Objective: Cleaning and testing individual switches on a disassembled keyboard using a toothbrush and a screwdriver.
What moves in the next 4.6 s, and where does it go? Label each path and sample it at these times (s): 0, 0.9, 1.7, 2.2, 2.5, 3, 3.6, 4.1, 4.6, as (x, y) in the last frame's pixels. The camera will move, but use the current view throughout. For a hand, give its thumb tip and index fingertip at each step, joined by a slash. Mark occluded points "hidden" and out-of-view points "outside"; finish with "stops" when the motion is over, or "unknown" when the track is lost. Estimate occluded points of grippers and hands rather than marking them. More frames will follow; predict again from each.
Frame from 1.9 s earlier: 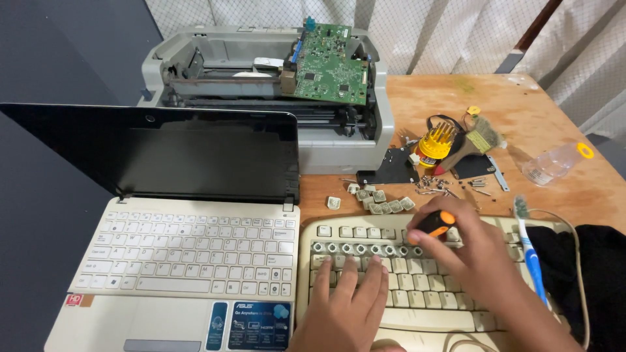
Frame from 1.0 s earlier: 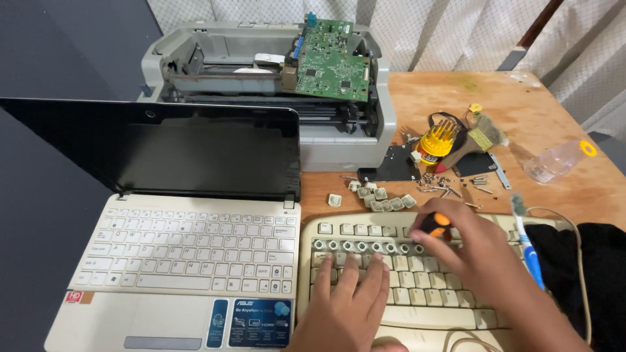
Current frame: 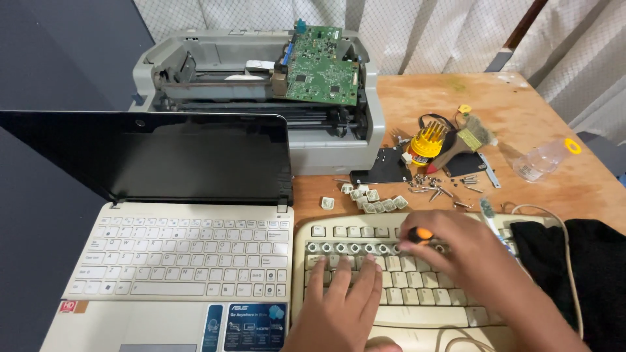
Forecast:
black and orange screwdriver: (418, 235) (428, 227) (405, 233) (405, 234) (406, 229) (402, 233) (397, 237) stops
right hand: (403, 253)/(406, 235) (411, 244)/(417, 217) (386, 248)/(395, 226) (386, 251)/(392, 228) (388, 244)/(395, 220) (382, 245)/(386, 231) (378, 253)/(382, 231) (380, 248)/(383, 226) (378, 251)/(382, 223)

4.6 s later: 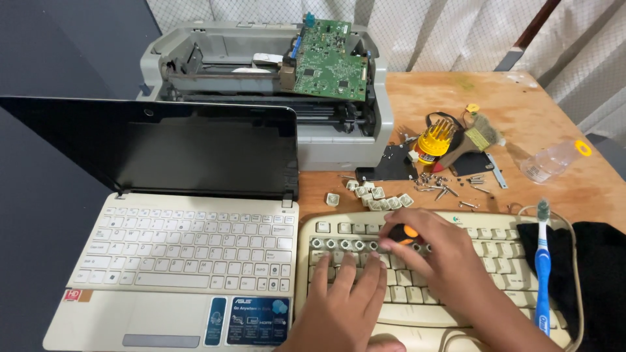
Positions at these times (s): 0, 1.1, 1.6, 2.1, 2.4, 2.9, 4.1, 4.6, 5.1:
black and orange screwdriver: (401, 234) (402, 245) (400, 238) (416, 214) (396, 217) (388, 227) (395, 224) stops
right hand: (383, 249)/(389, 221) (380, 258)/(388, 237) (383, 253)/(387, 234) (396, 232)/(404, 208) (377, 237)/(391, 210) (372, 246)/(379, 224) (377, 238)/(385, 217) stops

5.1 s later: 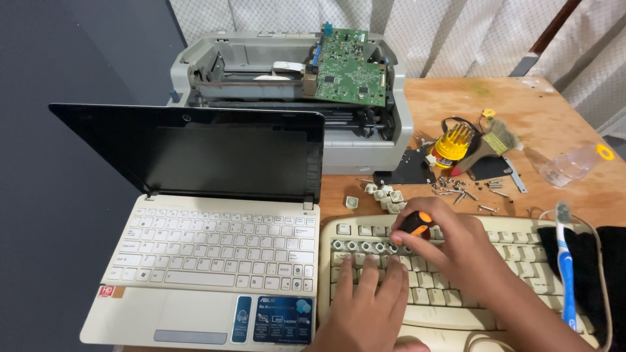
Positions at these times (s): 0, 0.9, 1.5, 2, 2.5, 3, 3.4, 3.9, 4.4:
black and orange screwdriver: (415, 224) (412, 228) (411, 227) (411, 226) (410, 227) (406, 229) stops
right hand: (398, 240)/(404, 220) (397, 246)/(402, 222) (396, 243)/(401, 214) (395, 243)/(400, 214) (392, 243)/(397, 220) (390, 245)/(396, 226) stops

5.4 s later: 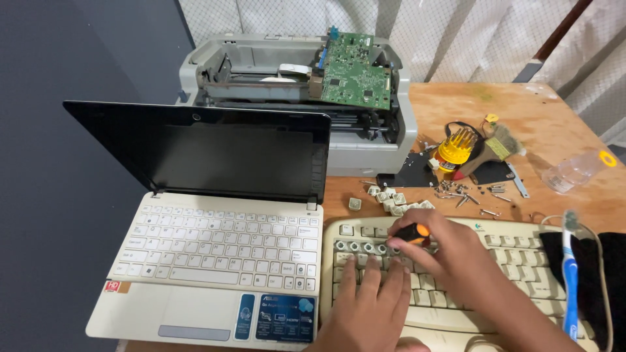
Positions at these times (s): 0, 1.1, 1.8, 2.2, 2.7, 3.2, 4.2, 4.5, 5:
black and orange screwdriver: (411, 234) (388, 236) (398, 225) (399, 225) (397, 225) (394, 227) (388, 232) stops
left hand: (429, 351)/(402, 270) (405, 294)/(407, 270) stops
right hand: (395, 248)/(400, 228) (378, 249)/(382, 231) (383, 237)/(390, 220) (384, 239)/(388, 221) (381, 239)/(386, 221) (380, 241)/(384, 224) (375, 246)/(376, 225) (373, 250)/(376, 233) (371, 251)/(376, 232)

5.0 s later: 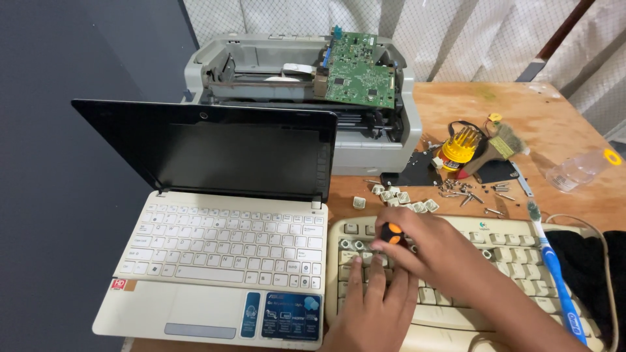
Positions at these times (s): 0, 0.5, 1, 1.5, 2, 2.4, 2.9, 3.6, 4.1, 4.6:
black and orange screwdriver: (391, 234) (388, 235) (404, 220) (395, 229) (396, 228) (388, 229) (382, 236) (391, 226) stops
right hand: (377, 249)/(381, 230) (375, 250)/(379, 232) (387, 232)/(393, 212) (381, 241)/(385, 217) (380, 242)/(385, 222) (375, 240)/(376, 220) (370, 248)/(371, 229) (375, 237)/(379, 220) (377, 237)/(382, 218) (375, 235)/(380, 213)

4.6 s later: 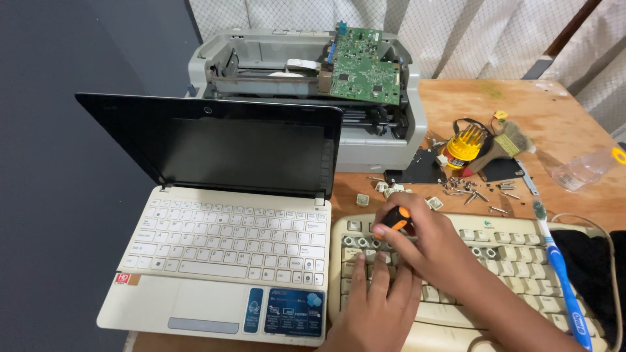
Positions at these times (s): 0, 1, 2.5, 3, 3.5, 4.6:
black and orange screwdriver: (394, 220) (363, 217) (376, 212) (376, 216) (380, 221) (385, 213)
right hand: (379, 231)/(384, 210) (351, 234)/(363, 214) (363, 227)/(368, 206) (362, 231)/(368, 211) (368, 236)/(372, 215) (370, 228)/(378, 214)

